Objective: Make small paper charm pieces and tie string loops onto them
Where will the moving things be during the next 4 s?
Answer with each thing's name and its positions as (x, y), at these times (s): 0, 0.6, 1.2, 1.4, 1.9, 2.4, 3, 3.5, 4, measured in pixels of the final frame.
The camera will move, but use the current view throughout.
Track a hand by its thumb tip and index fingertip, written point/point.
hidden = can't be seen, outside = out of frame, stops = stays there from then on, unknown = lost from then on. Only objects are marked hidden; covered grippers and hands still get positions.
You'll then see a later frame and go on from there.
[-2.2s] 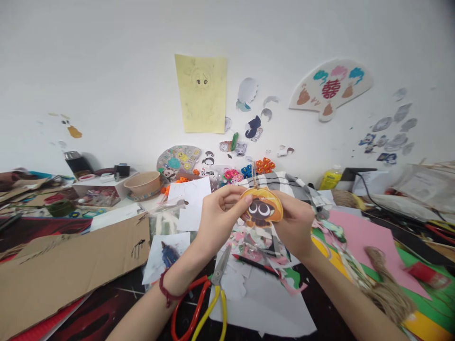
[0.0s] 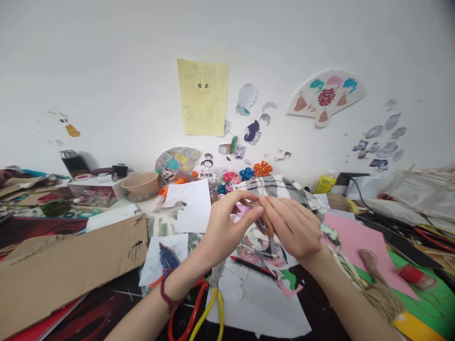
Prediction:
orange cartoon cat paper charm: (267, 223) (262, 225) (273, 219) (269, 209) (268, 219) (254, 228) (271, 240) stops
short piece of jute twine: hidden (259, 202) (261, 201) (260, 190) (258, 201) (265, 201) (259, 211) (260, 206) (265, 213)
left hand: (261, 207)/(259, 201) (253, 201)/(256, 200) (257, 204)/(254, 197) (244, 197)/(236, 189) (254, 207)/(252, 204) (257, 208)/(259, 208) (258, 233)/(260, 241) (256, 210)/(257, 211) (263, 215)/(262, 214)
right hand: (263, 214)/(253, 204) (268, 204)/(265, 195) (266, 203)/(268, 205) (269, 198)/(268, 200) (267, 201)/(265, 203) (263, 208)/(262, 209) (261, 210)/(263, 217) (265, 212)/(264, 214) (270, 220)/(268, 215)

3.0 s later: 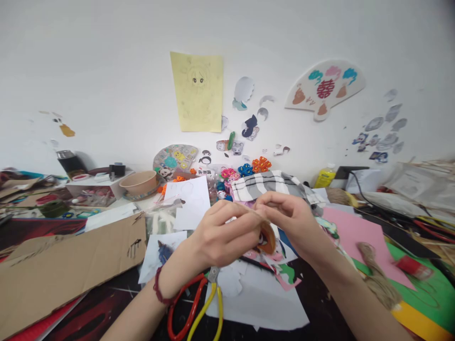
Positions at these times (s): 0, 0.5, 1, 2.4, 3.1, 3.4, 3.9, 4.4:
orange cartoon cat paper charm: (266, 237) (266, 235) (266, 237) (278, 236) (268, 238) (262, 233) (269, 246) (262, 242)
left hand: (254, 229)/(256, 238) (250, 206)/(251, 208) (257, 212)/(256, 211) (254, 211)/(250, 217) (253, 218)/(246, 217) (251, 213)/(247, 214) (254, 220)/(245, 222) (250, 209)/(247, 215)
right hand: (255, 206)/(258, 213) (260, 209)/(258, 210) (265, 216)/(261, 212) (258, 214)/(256, 217) (251, 217)/(247, 222) (253, 213)/(248, 222) (250, 224)/(252, 225) (254, 216)/(251, 219)

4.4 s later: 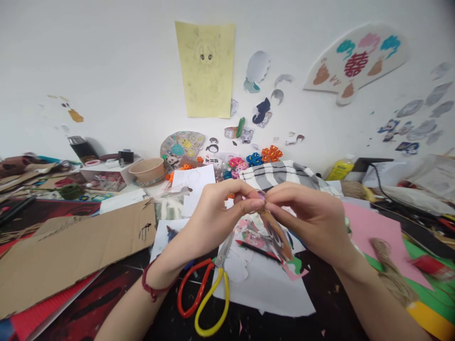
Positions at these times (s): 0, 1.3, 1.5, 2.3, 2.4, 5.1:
orange cartoon cat paper charm: (277, 236) (292, 239) (292, 240) (268, 228) (268, 227) (279, 210)
short piece of jute twine: hidden (268, 211) (268, 210) (267, 198) (266, 196) (306, 195)
left hand: (265, 199)/(260, 206) (271, 209)/(264, 208) (271, 212)/(265, 207) (257, 205)/(259, 208) (257, 205)/(260, 207) (270, 233)/(281, 230)

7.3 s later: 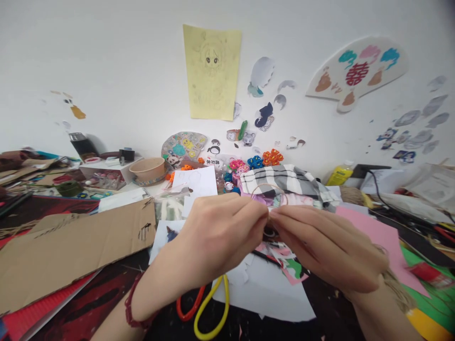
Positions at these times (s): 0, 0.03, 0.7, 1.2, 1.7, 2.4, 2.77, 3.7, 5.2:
orange cartoon cat paper charm: (270, 232) (271, 234) (268, 239) (271, 236) (277, 242) (279, 239) (275, 244) (272, 237) (273, 236)
short piece of jute twine: (272, 192) (270, 193) (269, 220) hidden hidden hidden hidden (273, 219) hidden
left hand: (260, 217)/(263, 223) (260, 218)/(264, 223) (262, 215)/(267, 216) (266, 215)/(267, 220) (272, 215)/(272, 222) (270, 212)/(269, 222) (269, 207)/(266, 223) (274, 216)/(272, 216) (264, 219)/(269, 225)
right hand: (285, 226)/(273, 220) (284, 225)/(273, 220) (282, 222)/(275, 223) (280, 221)/(274, 222) (283, 219)/(281, 225) (286, 218)/(285, 225) (284, 219)/(283, 226) (283, 221)/(279, 226) (279, 223)/(273, 225)

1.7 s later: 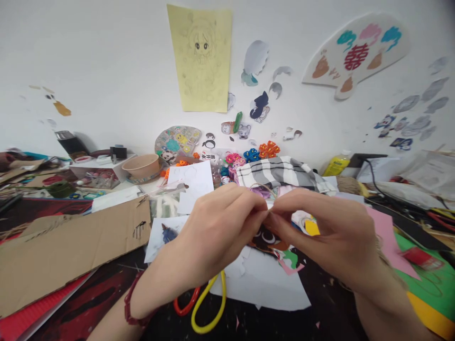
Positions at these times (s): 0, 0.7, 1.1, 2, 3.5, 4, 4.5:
orange cartoon cat paper charm: (269, 238) (272, 234) (268, 240) (265, 233) (265, 232) (267, 215) (265, 206)
left hand: (264, 210)/(264, 217) (262, 207)/(262, 217) (262, 202)/(259, 218) (266, 211)/(265, 210) (256, 214)/(262, 221) (248, 201)/(257, 207) (252, 196)/(262, 199)
right hand: (276, 214)/(273, 220) (279, 212)/(278, 220) (277, 213)/(276, 221) (276, 215)/(271, 221) (271, 217)/(265, 220) (268, 211)/(264, 195) (269, 217)/(268, 222)

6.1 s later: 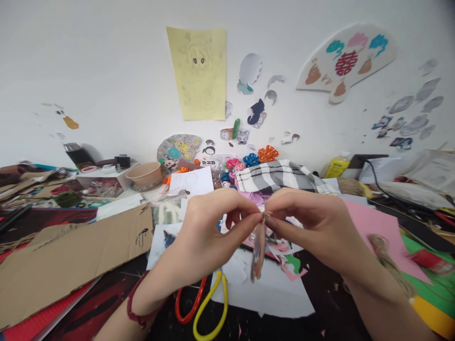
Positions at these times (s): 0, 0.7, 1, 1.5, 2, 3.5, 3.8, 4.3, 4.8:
orange cartoon cat paper charm: (259, 251) (276, 266) (260, 261) (254, 247) (257, 238) (273, 276) (273, 280) (269, 294) (262, 271)
short piece of jute twine: (264, 216) (271, 222) (265, 228) (261, 215) (264, 203) (261, 215) (271, 211) (280, 213) (288, 206)
left hand: (259, 215)/(259, 223) (266, 221)/(264, 226) (261, 225)/(263, 226) (253, 221)/(256, 227) (254, 220)/(254, 231) (241, 237)/(255, 244) unknown
right hand: (265, 218)/(263, 219) (268, 225)/(266, 223) (269, 225)/(263, 226) (270, 223)/(262, 224) (273, 224)/(259, 214) (283, 235)/(274, 236) (297, 241)/(282, 250) (308, 251)/(284, 257) (296, 241)/(288, 241)

